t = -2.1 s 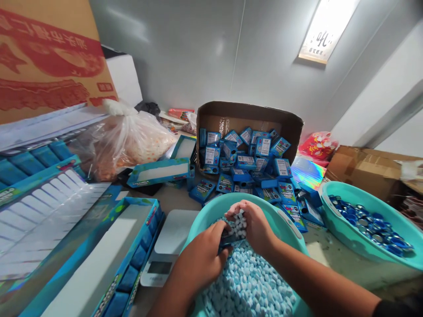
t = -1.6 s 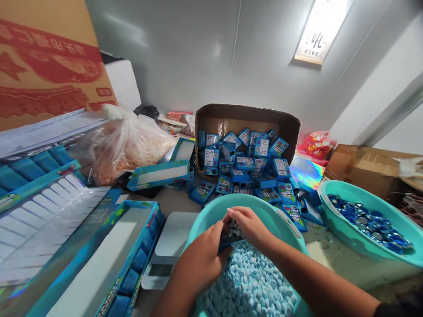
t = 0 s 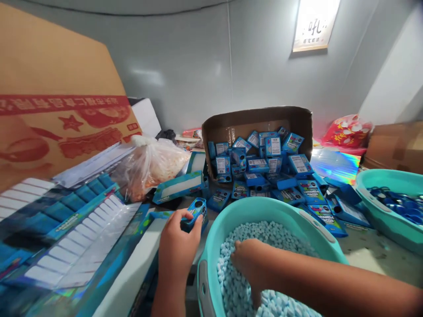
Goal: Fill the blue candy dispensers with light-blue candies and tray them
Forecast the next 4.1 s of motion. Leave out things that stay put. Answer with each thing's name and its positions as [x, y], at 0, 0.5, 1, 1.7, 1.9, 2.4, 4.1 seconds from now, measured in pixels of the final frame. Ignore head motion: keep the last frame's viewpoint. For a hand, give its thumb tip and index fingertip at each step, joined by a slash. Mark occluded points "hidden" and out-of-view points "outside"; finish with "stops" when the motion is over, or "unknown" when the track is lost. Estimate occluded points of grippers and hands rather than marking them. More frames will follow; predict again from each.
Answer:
blue candy dispenser: [194, 216] [191, 242] [191, 242] [191, 242] [191, 243] [205, 231] [192, 233]
left hand: [198, 213]/[191, 216] [180, 217]/[180, 210] [147, 223]/[162, 222] [181, 215]/[185, 215] [187, 218]/[189, 216] [196, 235]/[207, 212] [186, 231]/[183, 208]

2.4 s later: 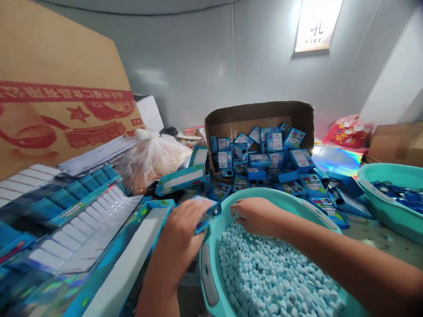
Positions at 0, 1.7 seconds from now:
blue candy dispenser: [207, 217] [194, 221]
left hand: [198, 221]/[210, 198] [188, 218]/[185, 198]
right hand: [239, 220]/[235, 219] [253, 270]/[232, 249]

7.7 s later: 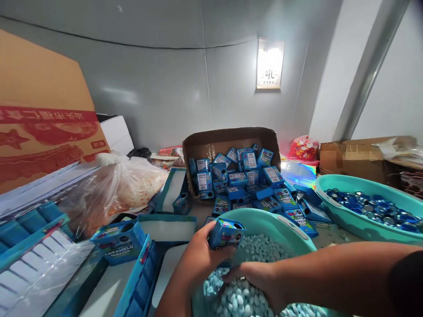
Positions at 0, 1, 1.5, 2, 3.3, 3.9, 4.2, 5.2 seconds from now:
blue candy dispenser: [227, 235] [229, 240] [236, 253] [236, 250] [237, 247] [232, 243] [220, 236] [212, 227]
handful of light-blue candies: [242, 298] [249, 229] [250, 211] [248, 216] [237, 228] hidden hidden hidden
left hand: [234, 247]/[229, 228] [224, 256]/[224, 231] [232, 271]/[232, 253] [232, 267]/[231, 252] [233, 263]/[233, 249] [234, 255]/[231, 240] [233, 241]/[223, 229] [225, 230]/[209, 220]
right hand: [225, 278]/[233, 298] [242, 204]/[239, 213] [246, 192]/[246, 197] [245, 194]/[245, 201] [240, 202]/[237, 216] [237, 208]/[227, 226] [224, 231]/[217, 240] [231, 210]/[235, 214]

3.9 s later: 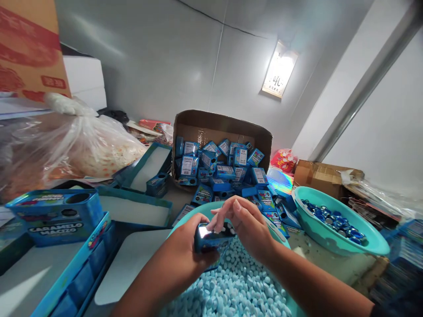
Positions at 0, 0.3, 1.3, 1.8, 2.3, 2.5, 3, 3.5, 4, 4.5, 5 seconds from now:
blue candy dispenser: [214, 238] [202, 228] [195, 217] [188, 220] [195, 222] [197, 220] [206, 239] [220, 253] [221, 249] [218, 248] [218, 244]
handful of light-blue candies: hidden hidden hidden hidden hidden hidden [232, 226] [236, 210] [236, 216] [234, 224] [231, 225]
left hand: [214, 252]/[213, 234] [216, 236]/[206, 221] [210, 223]/[191, 209] [203, 212]/[185, 207] [208, 220]/[190, 211] [210, 221]/[194, 212] [217, 253]/[211, 232] [221, 270]/[217, 250] [221, 266]/[220, 250] [223, 264]/[222, 245] [222, 258]/[220, 241]
right hand: [234, 201]/[219, 218] [215, 224]/[203, 233] [221, 202]/[223, 207] unknown

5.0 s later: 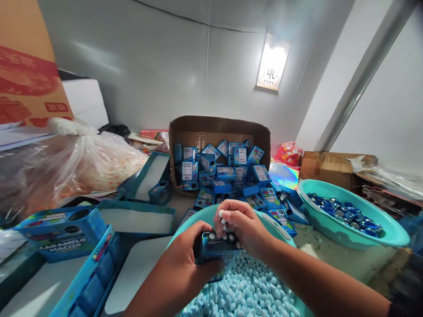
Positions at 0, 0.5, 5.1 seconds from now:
blue candy dispenser: [217, 249] [217, 241] [135, 265]
left hand: [221, 263]/[219, 245] [219, 254]/[217, 232] [113, 231]/[131, 216]
right hand: [221, 216]/[221, 224] [224, 217]/[213, 217] [218, 281]/[212, 279]

